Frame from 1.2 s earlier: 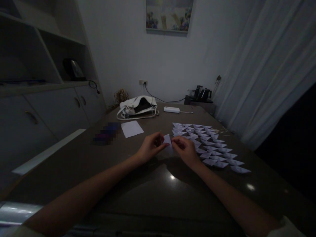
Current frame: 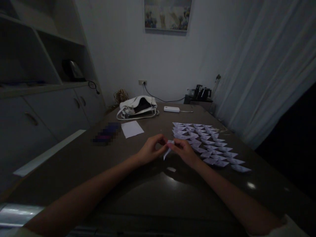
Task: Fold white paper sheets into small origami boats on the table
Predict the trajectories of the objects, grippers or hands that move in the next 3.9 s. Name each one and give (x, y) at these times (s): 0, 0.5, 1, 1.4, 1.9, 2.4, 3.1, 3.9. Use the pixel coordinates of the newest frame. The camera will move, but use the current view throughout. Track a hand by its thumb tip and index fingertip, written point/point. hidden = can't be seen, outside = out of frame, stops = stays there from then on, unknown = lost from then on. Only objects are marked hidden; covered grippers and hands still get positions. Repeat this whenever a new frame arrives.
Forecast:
partly folded white origami paper: (168, 147) (170, 152) (170, 150) (168, 152) (167, 151) (168, 148) (175, 139) (166, 149)
right hand: (168, 144)/(174, 151) (170, 145)/(175, 150) (170, 144)/(176, 149) (170, 146)/(173, 151) (169, 147)/(170, 148) (173, 139)/(173, 142) unknown

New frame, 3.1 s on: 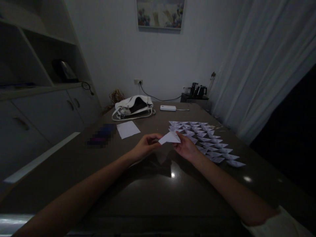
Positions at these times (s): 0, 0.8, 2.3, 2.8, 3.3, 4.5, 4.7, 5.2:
partly folded white origami paper: (170, 138) (162, 149) (162, 149) (162, 150) (162, 149) (163, 147) (164, 146) (161, 148)
left hand: (163, 145)/(164, 141) (164, 140)/(161, 145) (165, 144)/(161, 145) (163, 144)/(161, 145) (164, 144)/(162, 144) (162, 138)/(160, 145) stops

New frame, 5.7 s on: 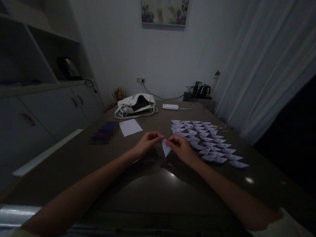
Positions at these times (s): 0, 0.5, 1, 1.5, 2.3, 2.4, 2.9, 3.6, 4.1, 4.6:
left hand: (164, 137)/(162, 142) (163, 134)/(160, 137) (166, 137)/(165, 139) (168, 146)/(167, 146) (167, 146)/(167, 146) (168, 146)/(167, 147) (168, 144)/(164, 146) (166, 142)/(165, 141) (165, 139)/(163, 140) (165, 140)/(161, 144)
right hand: (166, 141)/(167, 145) (168, 138)/(167, 140) (168, 138)/(166, 138) (168, 139)/(167, 137) (169, 139)/(170, 143) (169, 139)/(170, 143) (168, 139)/(171, 144) (166, 143)/(168, 137) (167, 140)/(168, 145) (168, 139)/(171, 147)

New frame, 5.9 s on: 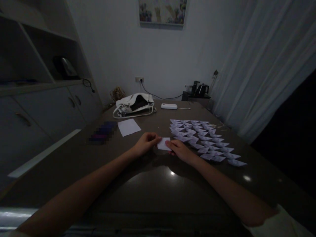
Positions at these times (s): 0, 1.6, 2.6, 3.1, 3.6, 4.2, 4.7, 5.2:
partly folded white origami paper: (164, 144) (163, 137) hidden (161, 146) stops

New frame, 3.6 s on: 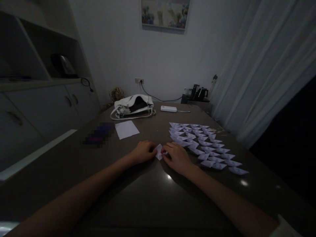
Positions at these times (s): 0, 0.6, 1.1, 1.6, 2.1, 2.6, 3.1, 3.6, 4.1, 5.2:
partly folded white origami paper: (159, 152) (159, 152) (159, 153) (160, 152) (160, 153) (160, 153) (160, 153) (160, 160) stops
left hand: (156, 151)/(154, 153) (157, 151)/(154, 153) (156, 151)/(154, 154) (157, 151)/(154, 153) (157, 152)/(154, 154) (156, 152)/(154, 153) (157, 152)/(154, 153) (157, 158)/(152, 157) (157, 158)/(160, 156) (158, 157)/(157, 154)
right hand: (165, 155)/(163, 154) (163, 156)/(163, 155) (163, 157)/(161, 156) (161, 160)/(159, 157) (167, 154)/(164, 152) (171, 153)/(167, 152) (168, 153)/(166, 152) (168, 151)/(166, 152) (166, 158)/(164, 157) (162, 167)/(158, 152)

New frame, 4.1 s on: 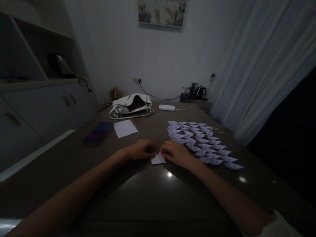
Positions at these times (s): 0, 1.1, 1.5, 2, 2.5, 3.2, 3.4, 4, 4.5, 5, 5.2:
partly folded white origami paper: (158, 159) (158, 157) (162, 148) (164, 146) (162, 143) (162, 141) (162, 142) (163, 144) (163, 148) stops
left hand: (155, 156)/(158, 153) (156, 154)/(155, 151) (158, 144)/(159, 146) (159, 148)/(163, 145) (157, 147)/(161, 140) (158, 145)/(159, 141) (158, 144)/(158, 144) (160, 143)/(162, 138) (162, 148)/(164, 140) stops
right hand: (164, 155)/(162, 154) (160, 163)/(156, 150) (164, 150)/(164, 148) (169, 146)/(167, 146) (166, 145)/(167, 140) (166, 143)/(166, 141) (166, 142)/(166, 142) (166, 141)/(167, 143) (165, 143)/(168, 145) stops

